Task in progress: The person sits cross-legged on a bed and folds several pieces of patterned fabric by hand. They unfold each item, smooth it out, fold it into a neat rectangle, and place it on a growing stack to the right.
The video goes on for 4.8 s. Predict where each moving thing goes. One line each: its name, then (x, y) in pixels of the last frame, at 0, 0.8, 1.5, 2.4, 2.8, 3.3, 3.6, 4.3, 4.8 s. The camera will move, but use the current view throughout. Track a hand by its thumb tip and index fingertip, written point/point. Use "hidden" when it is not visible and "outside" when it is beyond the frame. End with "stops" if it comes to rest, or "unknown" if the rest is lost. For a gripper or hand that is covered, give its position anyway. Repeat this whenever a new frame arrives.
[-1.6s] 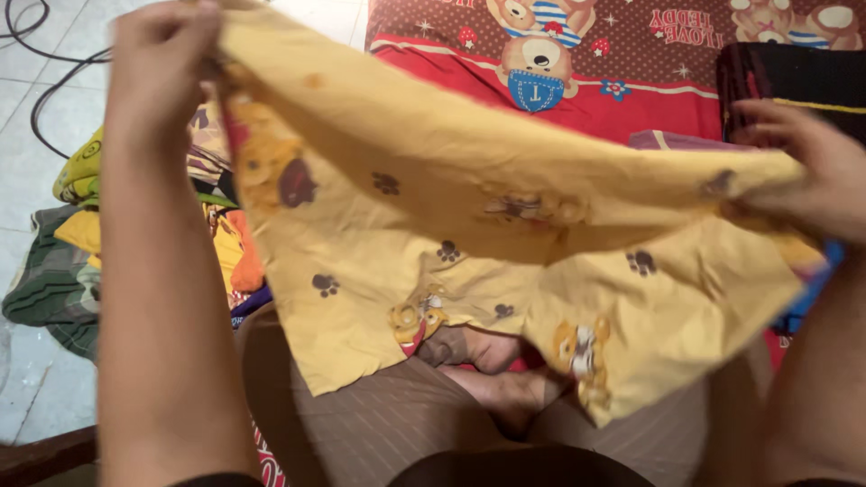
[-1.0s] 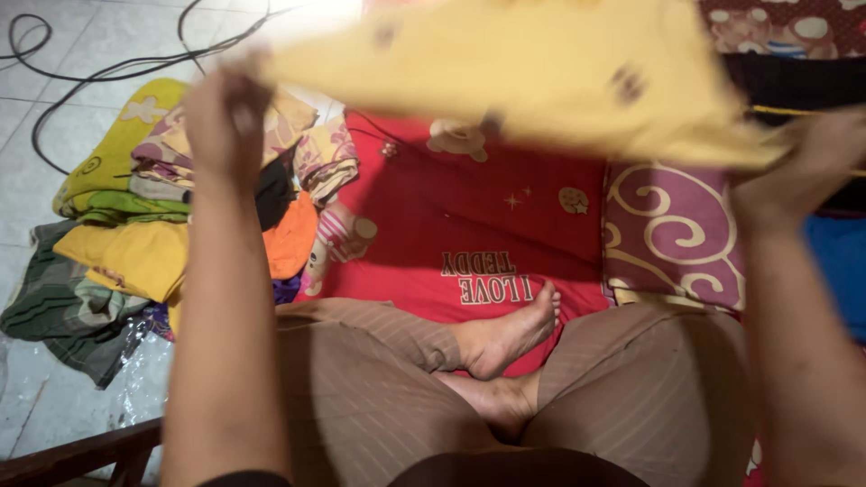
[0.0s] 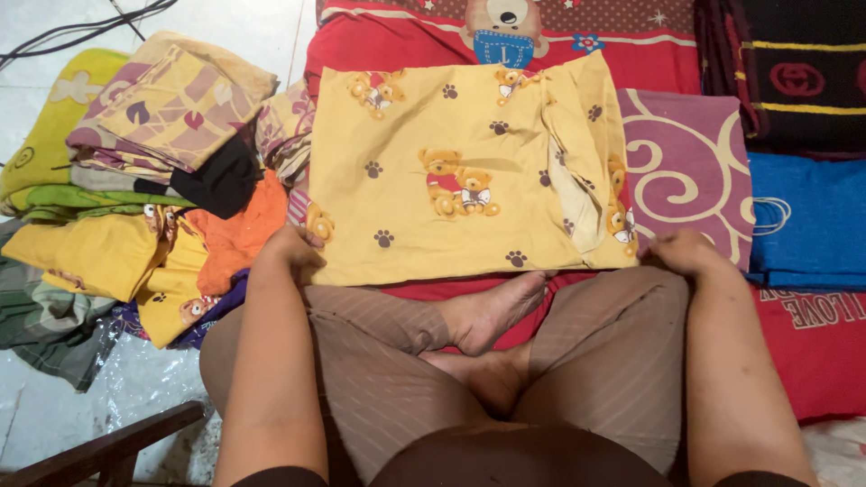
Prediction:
yellow teddy bear print pillowcase: (467, 176) (424, 175) (389, 166) (385, 185) (381, 180) (400, 177) (427, 211) (425, 214) (426, 219)
left hand: (321, 260)/(318, 248) (337, 187)/(342, 189) (338, 202)/(332, 206) (324, 226)/(312, 221) (330, 224)/(310, 217) (344, 219)/(330, 206) (357, 274)/(345, 226) (396, 336)/(408, 297) (394, 307)/(397, 300)
right hand: (648, 248)/(647, 249) (525, 196)/(510, 161) (324, 269)/(323, 211) (380, 76)/(385, 69) (401, 91)/(407, 59) (486, 223)/(491, 209) (515, 274)/(521, 234) (471, 228)/(468, 189) (509, 258)/(485, 245)

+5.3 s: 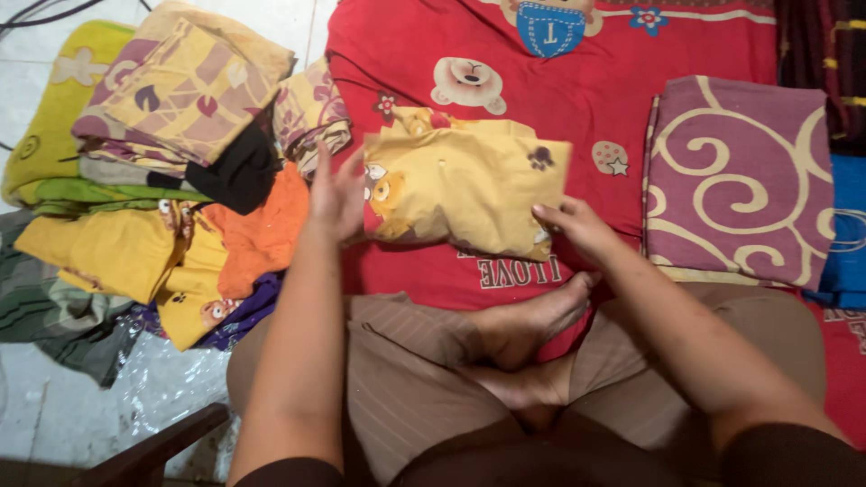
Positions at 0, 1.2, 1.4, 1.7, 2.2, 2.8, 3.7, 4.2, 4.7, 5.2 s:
yellow teddy bear print pillowcase: (464, 183) (471, 193) (471, 196) (466, 188) (467, 193) (466, 193) (476, 188) (652, 112) (749, 161) (728, 172)
left hand: (347, 157)/(382, 161) (402, 191)/(402, 196) (390, 176)/(393, 174) (396, 202)/(381, 186) (419, 182)/(408, 153) (423, 171)/(396, 143) (413, 213)/(395, 200) (424, 189)/(438, 164) (655, 221)/(646, 213) (675, 221)/(652, 203)
right hand: (535, 215)/(529, 216) (547, 160)/(534, 159) (549, 155)/(541, 155) (528, 170)/(553, 147) (454, 215)/(463, 161) (485, 182)/(513, 143) (543, 217)/(530, 209) (713, 196)/(708, 158) (728, 217)/(719, 208) (824, 231)/(849, 230)

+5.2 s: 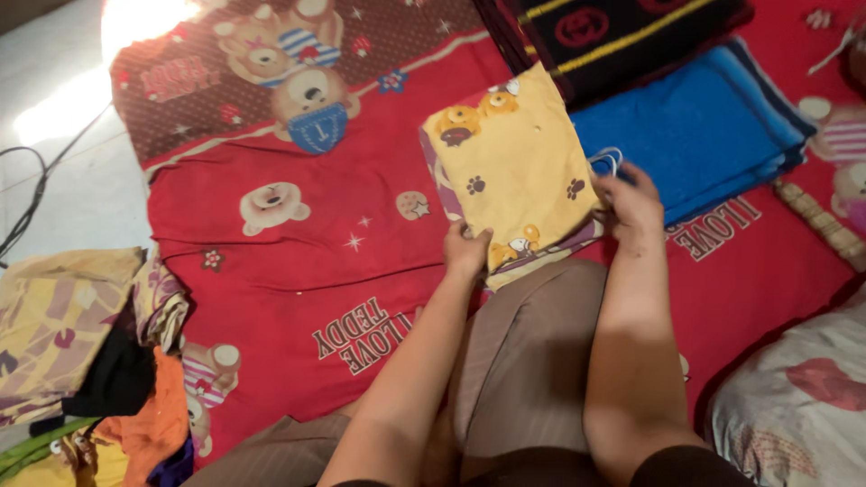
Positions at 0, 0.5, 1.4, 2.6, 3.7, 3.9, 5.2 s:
yellow pillowcase with purple leaves: (158, 304) (158, 304) (158, 304) (183, 307) (399, 294) (383, 328) (374, 308)
left hand: (490, 230)/(472, 222) (478, 230)/(449, 216) (457, 173)/(431, 144) (210, 375)/(193, 370) (217, 349)/(229, 341) (232, 352)/(239, 345) (362, 365)/(319, 312)
right hand: (594, 180)/(624, 162) (588, 179)/(625, 131) (510, 172)/(549, 124) (229, 357)/(198, 345) (403, 211)/(395, 210) (406, 251)/(406, 262) (419, 292)/(424, 268)

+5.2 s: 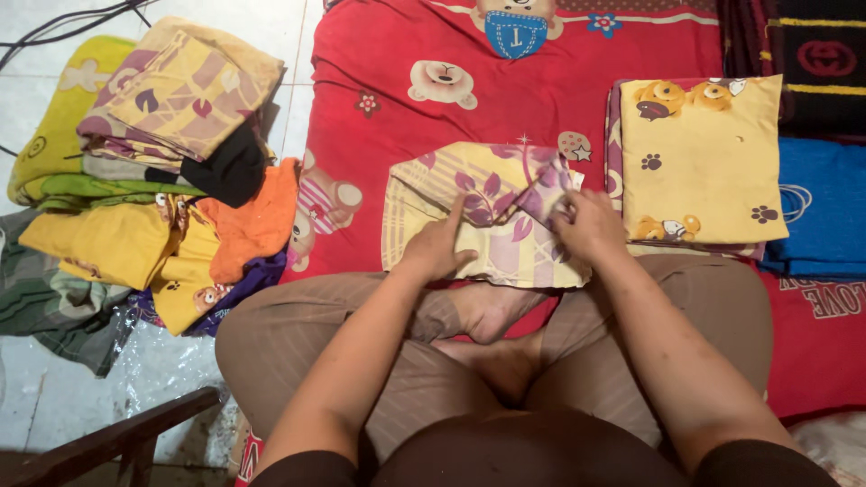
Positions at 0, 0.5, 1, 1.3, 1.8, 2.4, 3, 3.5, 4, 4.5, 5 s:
yellow pillowcase with purple leaves: (487, 216) (473, 220) (477, 182) (520, 206) (509, 206) (475, 154) (499, 185) (508, 200) (542, 200) (548, 191) (535, 190)
left hand: (475, 256)/(462, 189) (396, 172)/(410, 177) (402, 87)/(378, 75) (482, 223)/(456, 190) (395, 176)/(411, 174) (464, 220)/(441, 201) (275, 168)/(277, 164) (304, 202)/(308, 205) (454, 216)/(449, 201) (404, 203)/(374, 160) (449, 220)/(452, 176)
right hand: (553, 220)/(564, 202) (474, 273)/(498, 189) (542, 213)/(544, 180) (574, 186)/(564, 188) (601, 176)/(592, 180) (493, 219)/(507, 207) (740, 164)/(717, 142) (710, 192)/(777, 173) (466, 267)/(475, 223) (640, 183)/(617, 181) (539, 237)/(555, 201)

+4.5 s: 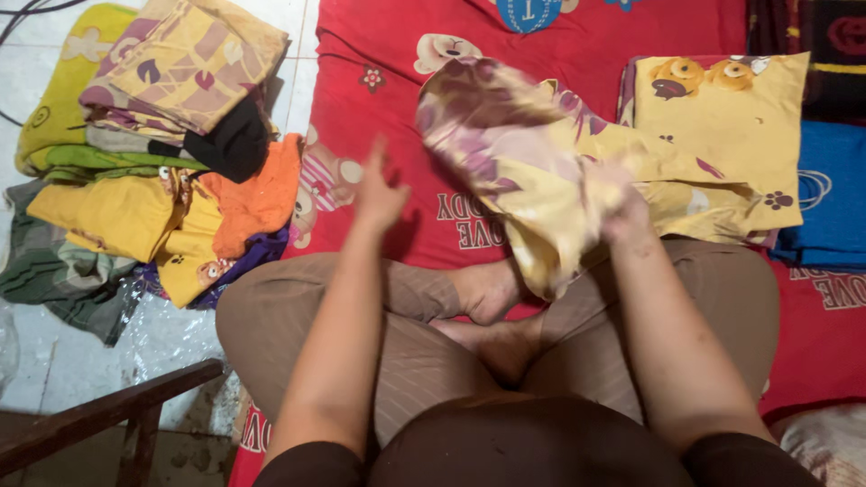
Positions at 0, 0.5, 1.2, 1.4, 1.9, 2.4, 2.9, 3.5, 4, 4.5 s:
yellow pillowcase with purple leaves: (555, 176) (544, 173) (536, 203) (537, 209) (553, 209) (504, 206) (529, 199) (542, 225) (541, 228) (456, 158)
left hand: (407, 185)/(378, 138) (453, 202)/(457, 157) (443, 180)/(454, 168) (435, 202)/(436, 169) (442, 183)/(456, 175) (362, 150)/(376, 154) (415, 218)/(429, 194) (373, 166)/(395, 145) (497, 244)/(510, 189) (311, 143)/(317, 130)
right hand: (650, 169)/(625, 167) (545, 222)/(563, 184) (616, 204)/(629, 163) (647, 175)/(648, 155) (522, 229)/(517, 210) (551, 271)/(539, 249) (625, 182)/(675, 157) (741, 190)/(692, 172) (591, 241)/(587, 170) (583, 273)/(598, 194)

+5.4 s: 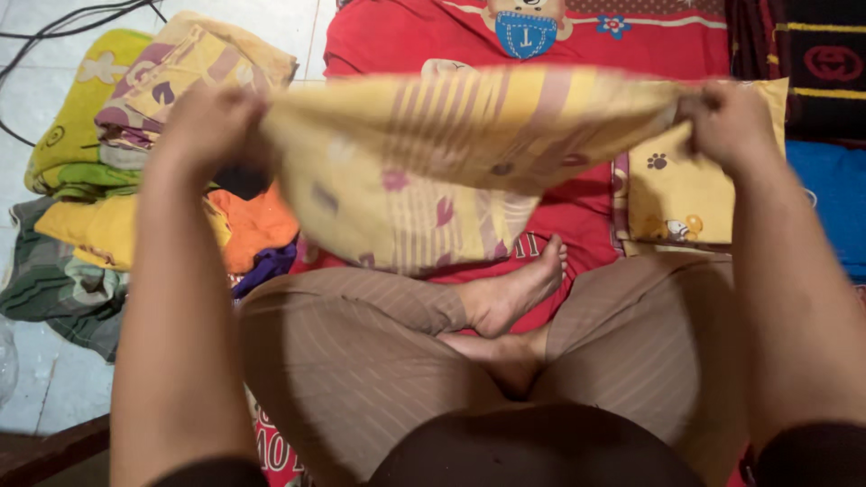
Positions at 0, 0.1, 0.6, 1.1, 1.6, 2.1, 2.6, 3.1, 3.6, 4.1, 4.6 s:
yellow pillowcase with purple leaves: (453, 156) (455, 136) (516, 143) (486, 194) (494, 197) (490, 203) (484, 196) (485, 195) (491, 204) (483, 205) (467, 202)
left hand: (256, 102)/(253, 114) (278, 30)/(274, 40) (325, 171)/(323, 173) (383, 214)/(369, 203) (407, 234)/(418, 221) (360, 179)/(376, 177) (318, 165)/(338, 163) (373, 170)/(362, 156) (478, 255)/(474, 254) (438, 190)/(435, 178) (363, 173)/(366, 169)
right hand: (680, 115)/(673, 116) (702, 63)/(689, 59) (740, 208)/(734, 205) (567, 232)/(571, 202) (440, 243)/(442, 241) (417, 306)/(401, 296) (465, 257)/(442, 261) (503, 234)/(493, 246) (512, 195)/(491, 189) (488, 209)/(458, 184) (489, 149)/(491, 115)

